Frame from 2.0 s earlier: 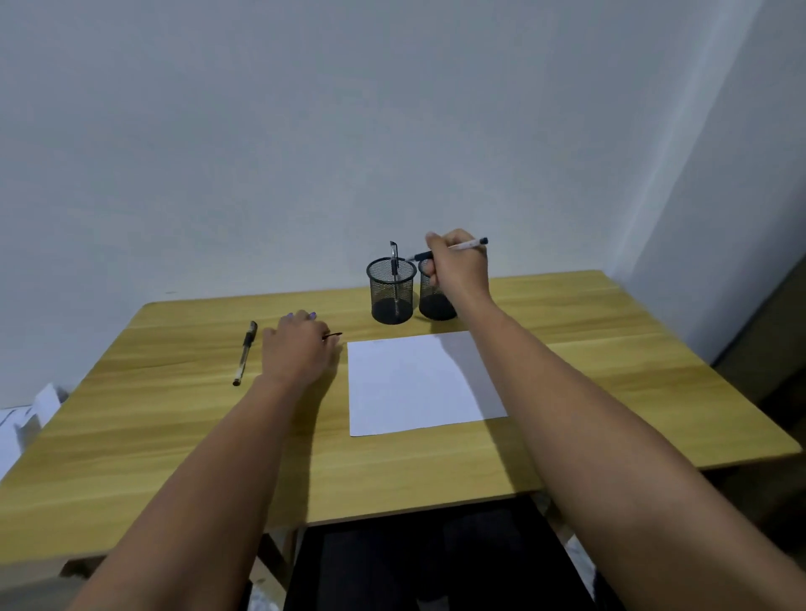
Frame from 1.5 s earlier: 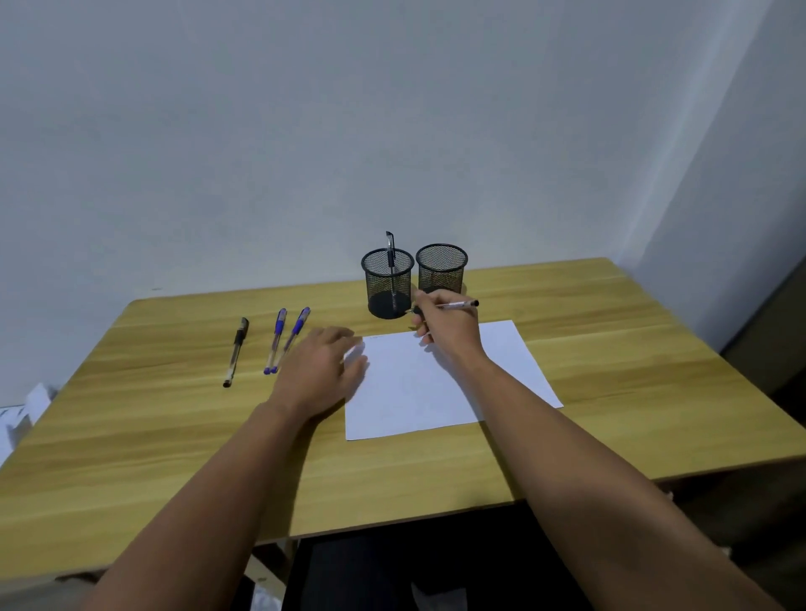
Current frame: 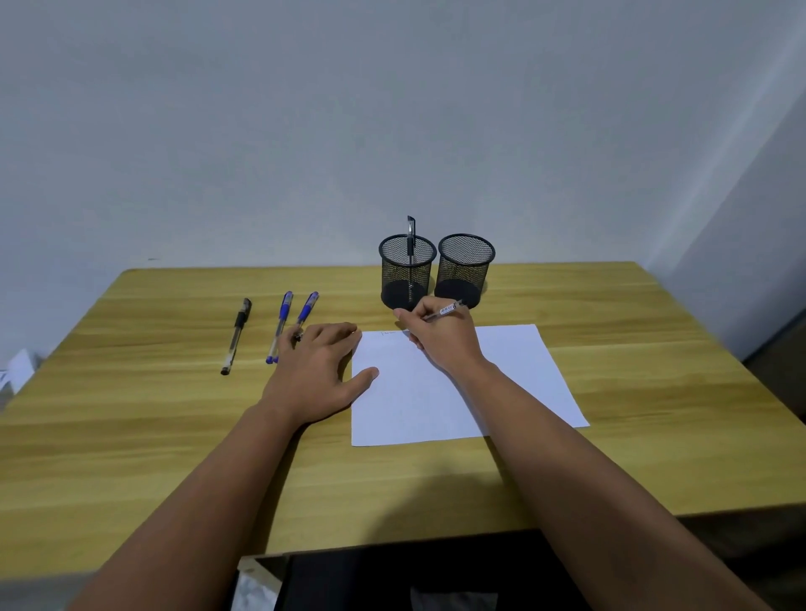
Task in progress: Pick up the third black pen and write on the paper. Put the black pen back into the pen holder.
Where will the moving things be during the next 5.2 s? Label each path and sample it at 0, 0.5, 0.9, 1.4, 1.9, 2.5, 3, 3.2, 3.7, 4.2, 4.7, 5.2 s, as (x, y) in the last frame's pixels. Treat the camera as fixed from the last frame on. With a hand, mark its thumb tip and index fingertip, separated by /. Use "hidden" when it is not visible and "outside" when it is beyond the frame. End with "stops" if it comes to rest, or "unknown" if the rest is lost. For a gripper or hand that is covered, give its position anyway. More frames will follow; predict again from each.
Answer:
black gel pen: (433, 316) (436, 315) (437, 314) (438, 314) (443, 311) (473, 290) (452, 298) (440, 301) (429, 286) (436, 289) (436, 293) (425, 303)
black pen cap: hidden hidden hidden hidden hidden hidden (313, 334) (314, 335) (344, 273) (374, 275) (393, 281) (401, 289)
left hand: (373, 367)/(361, 331) (374, 367)/(361, 332) (374, 366)/(361, 333) (373, 367)/(361, 334) (372, 369)/(362, 337) (339, 333)/(332, 308) (314, 340)/(314, 334) (310, 333)/(315, 333) (352, 279)/(350, 274) (367, 275)/(383, 273) (377, 274)/(392, 275) (389, 278)/(393, 277)
right hand: (398, 313)/(413, 334) (404, 312)/(416, 333) (412, 311)/(423, 332) (414, 309)/(425, 329) (422, 309)/(441, 328) (429, 277)/(441, 294) (443, 281)/(439, 295) (439, 290)/(429, 297) (434, 287)/(431, 287) (441, 288)/(438, 289) (440, 297)/(437, 295) (423, 307)/(421, 304)

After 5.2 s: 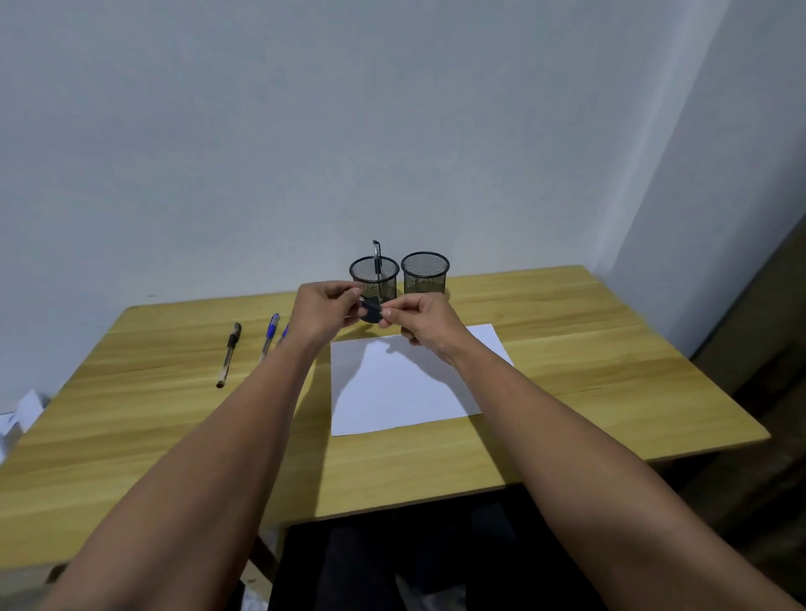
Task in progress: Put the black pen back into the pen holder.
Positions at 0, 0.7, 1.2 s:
black gel pen: (388, 311) (369, 228) (376, 274)
black pen cap: (366, 301) (368, 200) hidden
left hand: (355, 292)/(359, 292) (389, 294)/(348, 263) (384, 298)/(357, 273)
right hand: (386, 315)/(384, 313) (366, 237)/(375, 236) (377, 255)/(378, 254)

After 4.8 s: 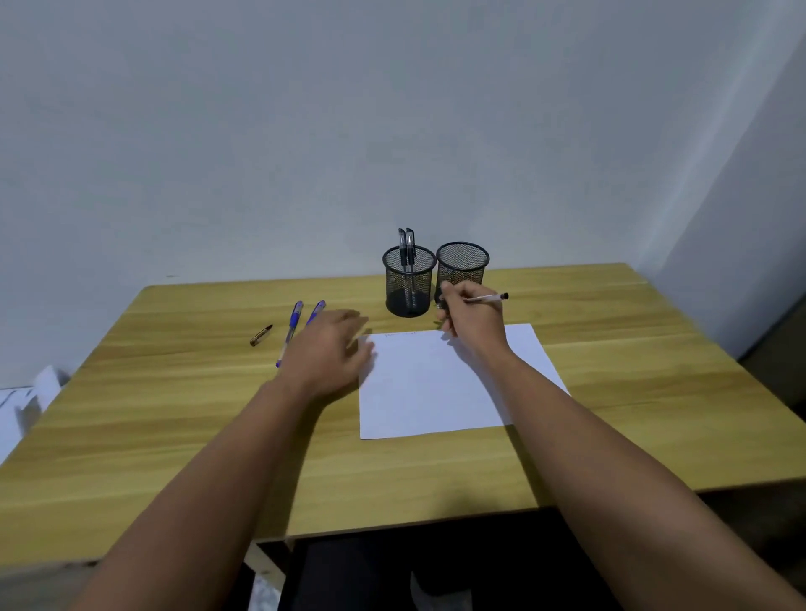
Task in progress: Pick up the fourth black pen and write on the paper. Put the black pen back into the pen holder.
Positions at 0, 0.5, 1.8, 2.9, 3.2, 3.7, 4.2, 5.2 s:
black gel pen: (472, 300) (458, 313) (455, 315) (457, 311) (471, 307) (461, 285) (410, 287) (398, 292)
black pen cap: (261, 335) (261, 335) (261, 335) (261, 335) (261, 335) (261, 335) (264, 335) (343, 291)
left hand: (370, 343)/(365, 322) (382, 367)/(366, 340) (383, 367)/(366, 340) (382, 368)/(362, 349) (382, 367)/(363, 346) (359, 332)/(351, 312) (259, 337)/(258, 336) (343, 294)/(353, 296)
right hand: (445, 287)/(446, 311) (431, 311)/(446, 329) (432, 313)/(447, 333) (435, 311)/(456, 328) (447, 307)/(458, 324) (427, 276)/(439, 294) (391, 272)/(394, 288) (396, 291)/(398, 292)

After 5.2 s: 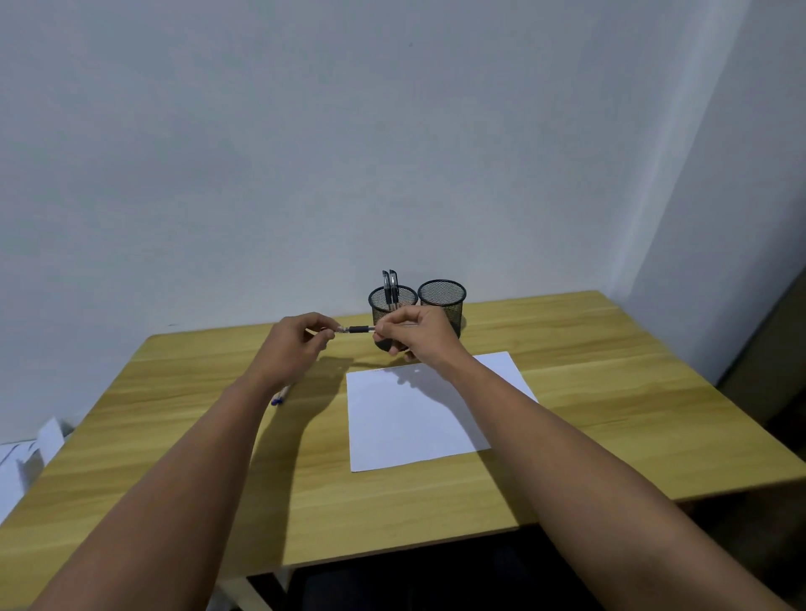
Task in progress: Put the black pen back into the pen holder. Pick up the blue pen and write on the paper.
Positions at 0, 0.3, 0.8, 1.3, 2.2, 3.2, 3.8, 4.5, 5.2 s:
black gel pen: (379, 329) (385, 329) (389, 315) (399, 244) (383, 298) stops
blue gel pen: (297, 358) (297, 358) (297, 358) hidden hidden (304, 355) (377, 318) (434, 290) (456, 297)
black pen cap: (330, 330) (353, 322) (362, 306) (388, 214) (379, 274) stops
blue pen cap: (310, 346) (310, 346) (310, 346) hidden hidden (308, 341) (350, 318) (412, 297) (325, 367)
left hand: (330, 333)/(340, 335) (342, 314)/(353, 322) (356, 295)/(366, 308) (384, 313)/(359, 284) (379, 321)/(357, 292) (286, 350)/(288, 341) (344, 328)/(345, 309) (410, 294)/(405, 325) (326, 366)/(318, 371)
right hand: (379, 328)/(380, 329) (382, 330)/(380, 335) (384, 315)/(383, 321) (397, 249)/(401, 251) (384, 269)/(384, 269) (306, 362)/(314, 361) (382, 316)/(385, 321) (426, 271)/(415, 287) (453, 283)/(448, 297)

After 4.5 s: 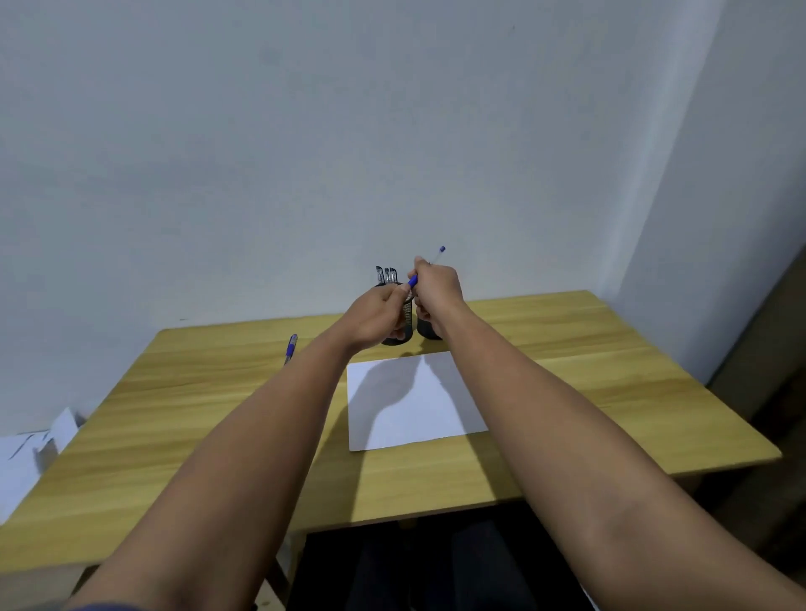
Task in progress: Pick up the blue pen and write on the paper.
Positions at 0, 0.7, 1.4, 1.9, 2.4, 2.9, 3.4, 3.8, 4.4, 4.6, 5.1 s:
blue gel pen: (422, 271) (449, 285) (440, 324) (451, 332) (447, 335) (446, 335) (447, 335) (448, 333) (447, 331) (450, 331) (458, 309)
blue pen cap: (408, 289) (327, 357) (319, 353) stops
left hand: (406, 286)/(401, 315) (328, 356)/(321, 362) (367, 382)/(361, 367) (367, 387)/(361, 361) (366, 387)/(357, 360) (367, 387)/(357, 361) (366, 387)/(357, 362) (367, 387)/(357, 361) (366, 388)/(357, 362) (366, 388)/(357, 364) (367, 381)/(355, 366)
right hand: (422, 266)/(411, 281) (448, 279)/(442, 292) (417, 321)/(422, 335) (430, 330)/(438, 348) (427, 338)/(442, 356) (429, 341)/(443, 357) (431, 340)/(444, 357) (434, 340)/(449, 356) (435, 336)/(452, 351) (439, 337)/(455, 350) (432, 303)/(447, 322)

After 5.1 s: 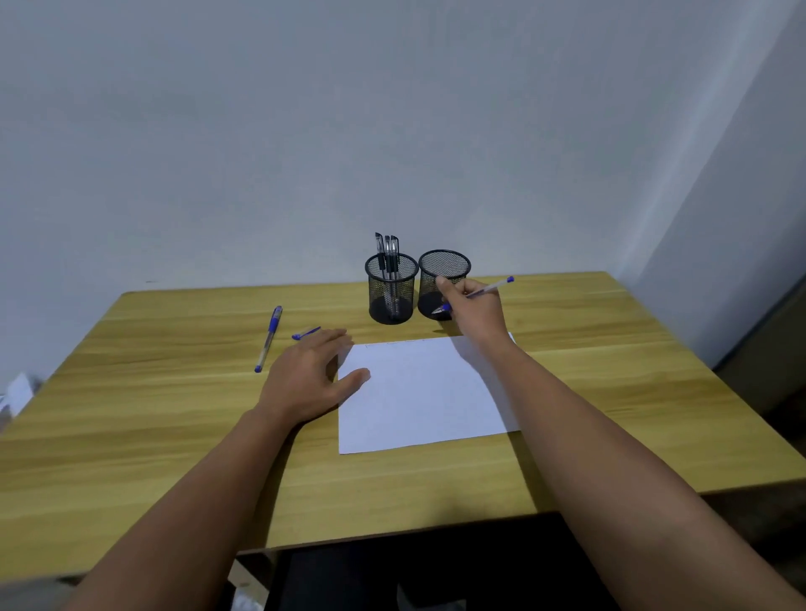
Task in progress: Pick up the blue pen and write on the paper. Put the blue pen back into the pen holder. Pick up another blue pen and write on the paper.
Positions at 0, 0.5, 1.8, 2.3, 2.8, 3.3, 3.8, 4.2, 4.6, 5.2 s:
blue gel pen: (474, 295) (440, 292) (408, 312) (413, 306) (478, 211) (451, 253) (449, 269) stops
blue gel pen: (268, 339) (268, 339) (268, 339) (268, 339) (268, 339) (268, 339) (268, 339) (268, 339) (280, 332) (346, 259)
blue pen cap: (306, 333) (309, 336) (372, 306) (392, 289) (482, 170) (457, 222) (451, 235) (447, 244) stops
left hand: (361, 369)/(348, 350) (301, 335)/(297, 337) (364, 294)/(371, 295) (386, 276)/(390, 276) (446, 267)/(426, 229) (465, 289)/(424, 277) (412, 257)/(390, 247) (256, 309)/(277, 290) (263, 324)/(271, 320) (311, 277)/(311, 278)
right hand: (440, 282)/(456, 305) (422, 278)/(423, 289) (414, 314)/(408, 313) (417, 313)/(415, 315) (477, 210)/(479, 217) (452, 255)/(459, 261) (443, 223)/(436, 229) (317, 315)/(318, 320) (274, 339)/(294, 338) (346, 253)/(347, 260)

